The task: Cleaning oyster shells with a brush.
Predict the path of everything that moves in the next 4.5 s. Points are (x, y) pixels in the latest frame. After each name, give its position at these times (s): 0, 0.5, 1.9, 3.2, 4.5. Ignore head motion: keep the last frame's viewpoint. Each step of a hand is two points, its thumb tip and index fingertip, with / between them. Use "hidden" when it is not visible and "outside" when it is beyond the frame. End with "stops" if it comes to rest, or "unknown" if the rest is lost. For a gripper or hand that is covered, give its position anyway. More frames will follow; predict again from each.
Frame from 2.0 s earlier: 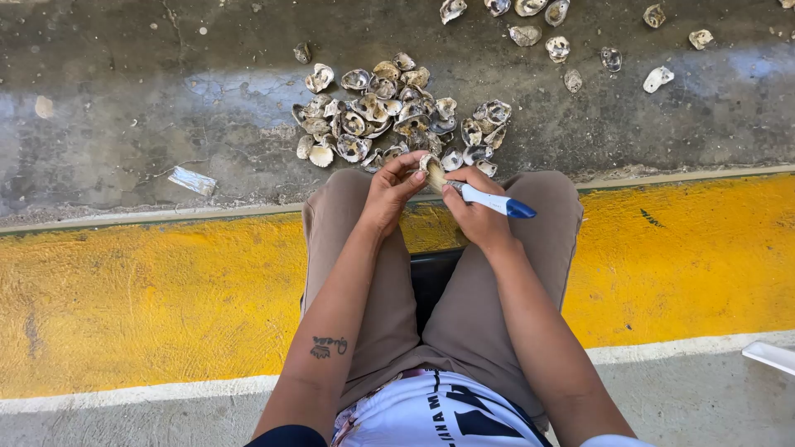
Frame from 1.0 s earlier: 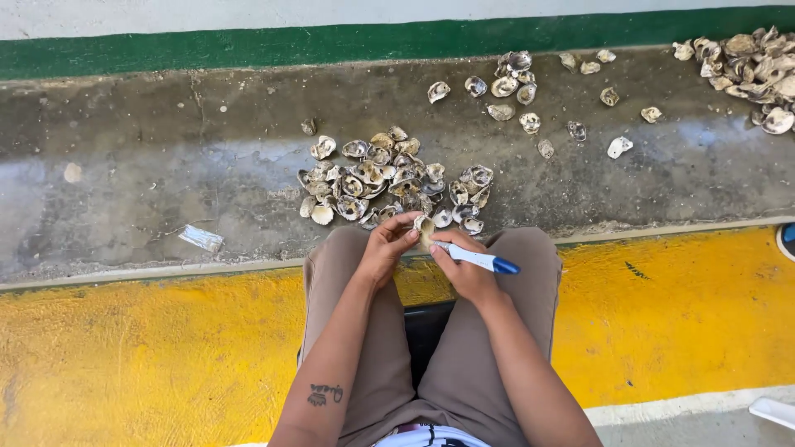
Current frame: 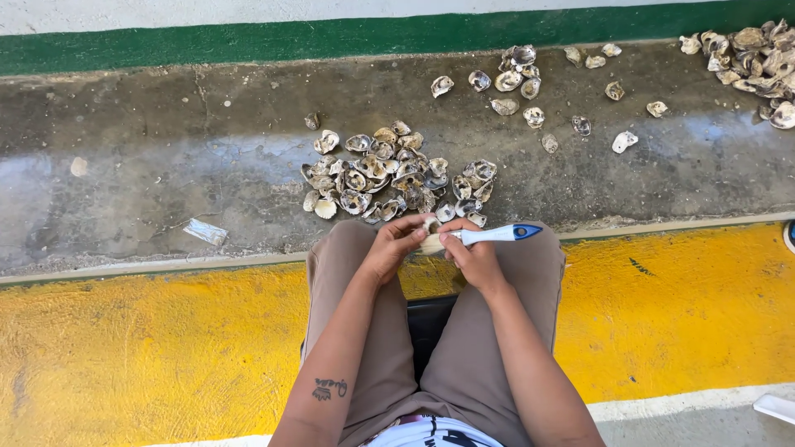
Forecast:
white and blue paintbrush: (482, 236) (489, 243) (480, 248) (477, 250) (445, 124)
small oyster shell: (431, 226) (424, 220) (431, 230) (417, 216) hidden
left hand: (425, 233)/(431, 218) (417, 224)/(423, 212) (422, 234)/(427, 220) (410, 222)/(413, 209) (392, 211)/(386, 197)
right hand: (444, 237)/(442, 234) (454, 231)/(452, 222) (448, 228)/(454, 214) (443, 234)/(441, 223) (450, 132)/(447, 110)

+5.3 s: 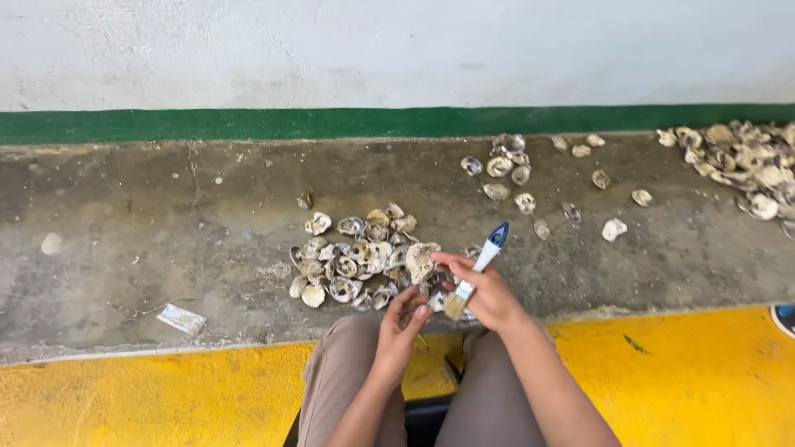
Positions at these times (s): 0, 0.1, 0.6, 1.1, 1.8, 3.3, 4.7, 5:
white and blue paintbrush: (477, 268) (475, 289) (489, 319) (481, 332) (444, 345) (452, 334) (442, 346) (460, 328)
rough whitish oyster shell: (421, 261) (418, 276) (437, 285) (405, 294) (409, 294) (406, 300) (406, 296) (397, 291)
left hand: (423, 308)/(416, 288) (425, 305)/(423, 288) (420, 293)/(424, 294) (393, 306)/(393, 308) (394, 308)/(399, 307) (403, 311)/(398, 311) (393, 306)/(395, 308) (386, 301)/(386, 307)
right hand: (453, 263)/(438, 255) (451, 285)/(436, 275) (465, 308)/(451, 296) (468, 320)/(461, 307) (421, 341)/(418, 326) (431, 329)/(429, 316) (419, 340)/(419, 323) (439, 317)/(445, 301)

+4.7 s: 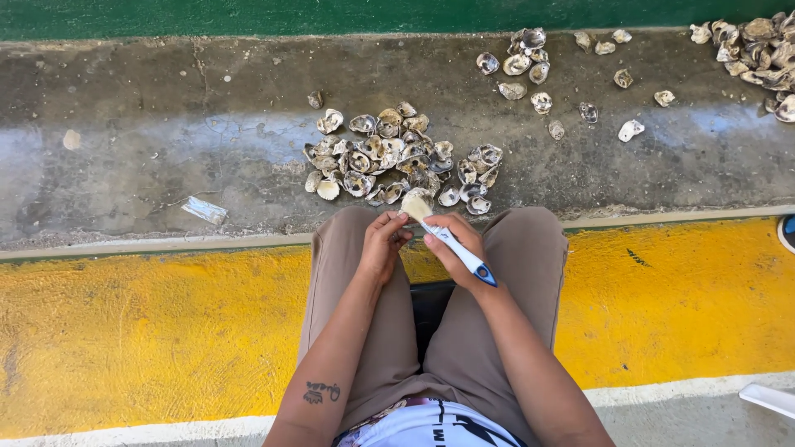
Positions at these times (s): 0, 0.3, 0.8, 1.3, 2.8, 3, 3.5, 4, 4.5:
white and blue paintbrush: (451, 241) (469, 227) (451, 240) (446, 245) (454, 239) (453, 248) (466, 234) (479, 220) (476, 226)
rough whitish oyster shell: (416, 202) (407, 198) (402, 195) (406, 196) (417, 207) (418, 209) (413, 207) (427, 208) (434, 221)
left hand: (403, 216)/(405, 218) (396, 211)/(396, 217) (394, 210)/(395, 212) (400, 212)/(399, 214) (414, 221)/(406, 220) (413, 222)/(404, 221) (410, 219)/(403, 222) (420, 225)/(416, 219) (419, 224)/(425, 210)
right hand: (429, 236)/(429, 221) (448, 216)/(454, 202) (431, 238)/(430, 217) (430, 246)/(430, 222) (435, 232)/(438, 211) (433, 238)/(437, 216) (443, 228)/(445, 208) (461, 206)/(458, 204) (451, 217)/(456, 205)

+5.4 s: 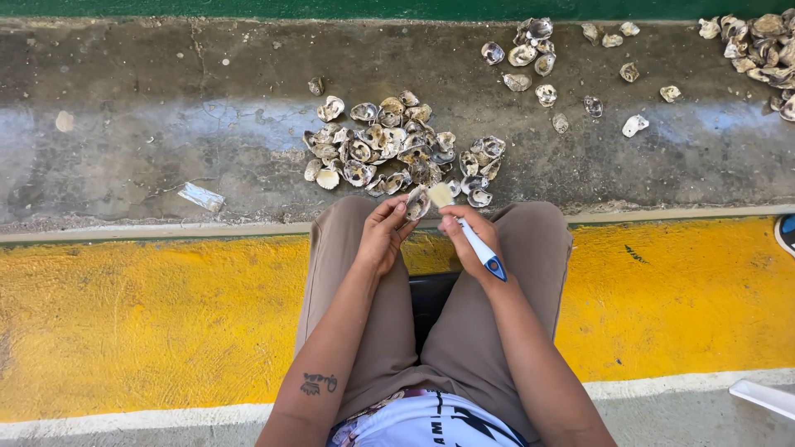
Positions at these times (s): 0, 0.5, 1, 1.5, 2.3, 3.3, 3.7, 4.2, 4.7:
white and blue paintbrush: (471, 233) (471, 225) (472, 224) (462, 233) (473, 230) (465, 240) (469, 244) (451, 249) (466, 246)
left hand: (400, 206)/(407, 199) (400, 205)/(406, 201) (399, 205)/(408, 200) (421, 229)/(418, 199) (418, 227)/(411, 198) (415, 224)/(409, 200) (414, 223)/(411, 200) (398, 206)/(403, 200) (401, 209)/(403, 204)
right hand: (446, 219)/(441, 213) (450, 213)/(448, 194) (449, 209)/(452, 192) (442, 216)/(437, 205) (454, 213)/(453, 201) (442, 226)/(439, 217) (444, 230)/(441, 222) (427, 243)/(422, 228) (437, 239)/(431, 234)

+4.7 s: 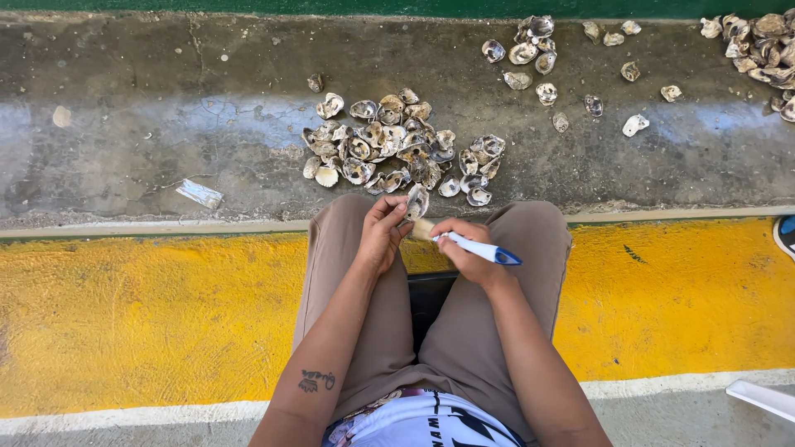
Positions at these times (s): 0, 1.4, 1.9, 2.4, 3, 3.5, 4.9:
white and blue paintbrush: (467, 245) (468, 232) (466, 238) (468, 235) (467, 232) (457, 231) (456, 239)
left hand: (402, 207)/(404, 202) (407, 208)/(411, 202) (407, 206)/(410, 201) (404, 204)/(408, 198) (405, 205)/(408, 199) (415, 217)/(419, 203) (395, 197)/(413, 203)
right hand: (438, 238)/(431, 233) (440, 228)/(434, 221) (442, 228)/(440, 220) (445, 224)/(444, 212) (443, 224)/(439, 215) (429, 233)/(437, 207) (436, 232)/(434, 220)

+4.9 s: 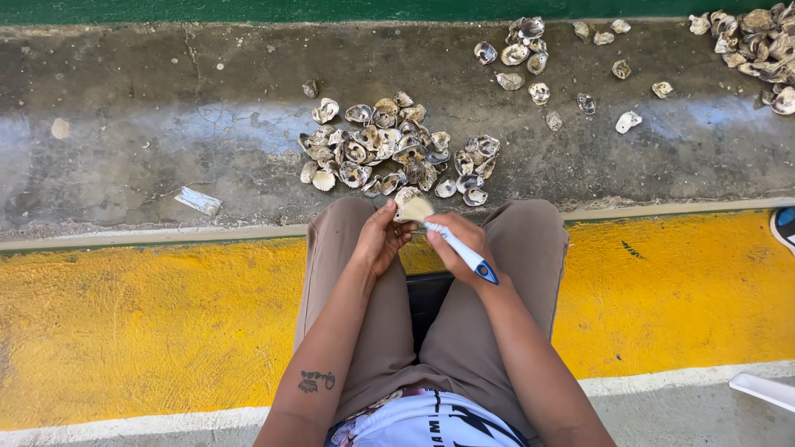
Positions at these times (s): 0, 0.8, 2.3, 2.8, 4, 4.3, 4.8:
left hand: (390, 201)/(407, 206) (385, 198)/(402, 196) (381, 197)/(396, 197) (380, 199)/(395, 199) (414, 223)/(411, 200) stops
right hand: (430, 233)/(428, 221) (434, 225)/(431, 209) (433, 217)/(438, 198) (430, 219)/(435, 199) (429, 232)/(428, 216) stops

